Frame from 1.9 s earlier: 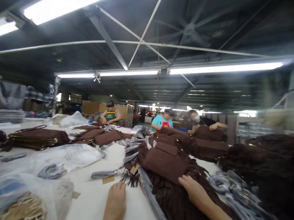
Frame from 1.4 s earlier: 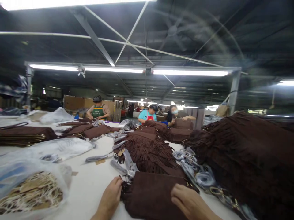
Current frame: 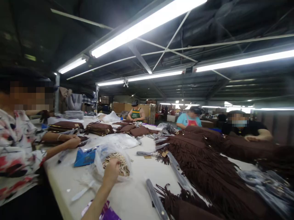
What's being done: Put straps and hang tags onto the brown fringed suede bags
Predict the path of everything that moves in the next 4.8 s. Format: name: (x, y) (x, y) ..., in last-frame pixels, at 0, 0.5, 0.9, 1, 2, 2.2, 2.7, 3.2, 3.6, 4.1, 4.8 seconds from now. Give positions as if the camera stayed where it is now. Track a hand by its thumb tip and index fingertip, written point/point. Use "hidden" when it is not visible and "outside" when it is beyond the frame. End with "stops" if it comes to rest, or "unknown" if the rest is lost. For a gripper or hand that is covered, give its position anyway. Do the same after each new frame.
brown fringed suede bag: (193, 210) (193, 210) (193, 210) (193, 210) (193, 210) (193, 210) (193, 210) outside outside outside outside
kraft paper hang tag with string: hidden hidden (139, 160) (151, 170) (207, 210) (211, 210) outside outside outside outside outside
left hand: (117, 165)/(122, 165) (119, 157)/(118, 154) (135, 165)/(136, 168) (145, 174)/(147, 177) outside outside outside outside outside (166, 219)/outside (164, 208)/(170, 206)

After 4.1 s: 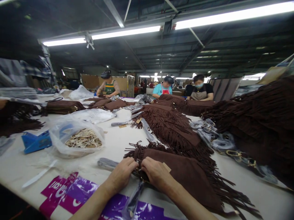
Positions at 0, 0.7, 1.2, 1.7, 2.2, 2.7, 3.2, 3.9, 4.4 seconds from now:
kraft paper hang tag with string: (166, 167) (164, 168) (164, 168) hidden hidden hidden (142, 185) (137, 163) (130, 162)
left hand: (132, 170)/(138, 171) (130, 163)/(136, 160) (134, 170)/(136, 174) (135, 162)/(133, 165) (137, 165)/(138, 168) (136, 166)/(135, 168) (133, 162)/(130, 162) (131, 165)/(133, 166) (127, 163)/(130, 165)
right hand: (144, 168)/(143, 170) (138, 165)/(139, 170) (138, 165)/(138, 169) (138, 165)/(137, 167) (138, 160)/(139, 164) (138, 161)/(139, 166) (144, 173)/(142, 170) (141, 163)/(140, 169) (140, 168)/(141, 168)

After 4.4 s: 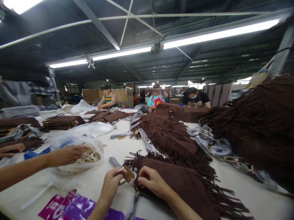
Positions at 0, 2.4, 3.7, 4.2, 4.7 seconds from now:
kraft paper hang tag with string: (129, 175) (112, 182) stops
left hand: (126, 176)/(128, 178) (63, 193)/(78, 180) (76, 189)/(83, 175) unknown

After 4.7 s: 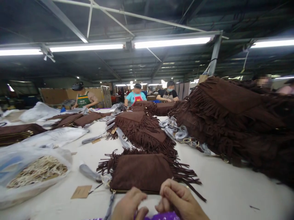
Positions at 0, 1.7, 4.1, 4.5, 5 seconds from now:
brown fringed suede bag: (142, 172) (143, 169) (144, 165) (144, 165) (143, 162)
thin clear plastic loop fastener: (155, 196) hidden hidden (159, 161) (160, 156)
left hand: (146, 210)/(149, 203) (115, 189)/(120, 184) unknown
right hand: (163, 188)/(161, 197) (204, 198)/(203, 203) (162, 158)/(166, 164) (164, 163)/(168, 168) (163, 158)/(166, 164)

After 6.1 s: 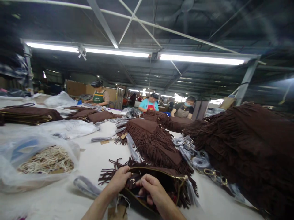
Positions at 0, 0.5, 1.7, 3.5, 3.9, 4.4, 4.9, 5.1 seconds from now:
brown fringed suede bag: (154, 185) (152, 184) (154, 188) hidden hidden hidden (160, 182) (163, 186)
coiled wrapped strap with gold clasps: hidden hidden hidden (187, 153) (150, 157) (134, 165) (136, 157) (132, 163)
left hand: (134, 174)/(133, 175) (132, 175)/(133, 175) (128, 182)/(135, 175) (187, 149)/(183, 147) (145, 152)/(151, 147) (138, 156)/(139, 156) (132, 158)/(134, 160) (130, 165)/(132, 167)
right hand: (140, 180)/(139, 187) (144, 190)/(142, 197) (137, 193)/(138, 195) unknown

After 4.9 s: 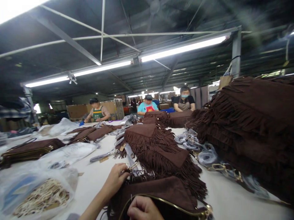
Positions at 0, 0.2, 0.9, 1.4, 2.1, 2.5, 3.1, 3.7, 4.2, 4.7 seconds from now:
brown fringed suede bag: (156, 197) (157, 204) (159, 209) (152, 219) (150, 219) (150, 219) (151, 219) outside stops
coiled wrapped strap with gold clasps: (131, 171) (125, 180) (124, 192) (121, 194) (104, 210) (106, 210) (107, 210) (118, 206) (111, 211) outside
thin clear plastic loop fastener: (131, 198) (130, 192) (129, 201) (125, 197) (132, 203) (132, 204) (134, 205) hidden hidden hidden
left hand: (127, 174)/(129, 175) (122, 184)/(125, 185) (127, 201)/(133, 201) (121, 188)/(123, 192) (129, 204)/(131, 215) (129, 206)/(131, 218) (130, 207)/(134, 217) (107, 203)/(109, 203) (99, 194)/(102, 197) outside
right hand: (125, 208)/(130, 217) (125, 202)/(128, 213) (126, 203)/(130, 216) (129, 214)/(134, 215) (133, 204)/(138, 193) (134, 204)/(138, 198) (137, 207)/(134, 209) (143, 209)/(137, 214) outside/(142, 217) outside

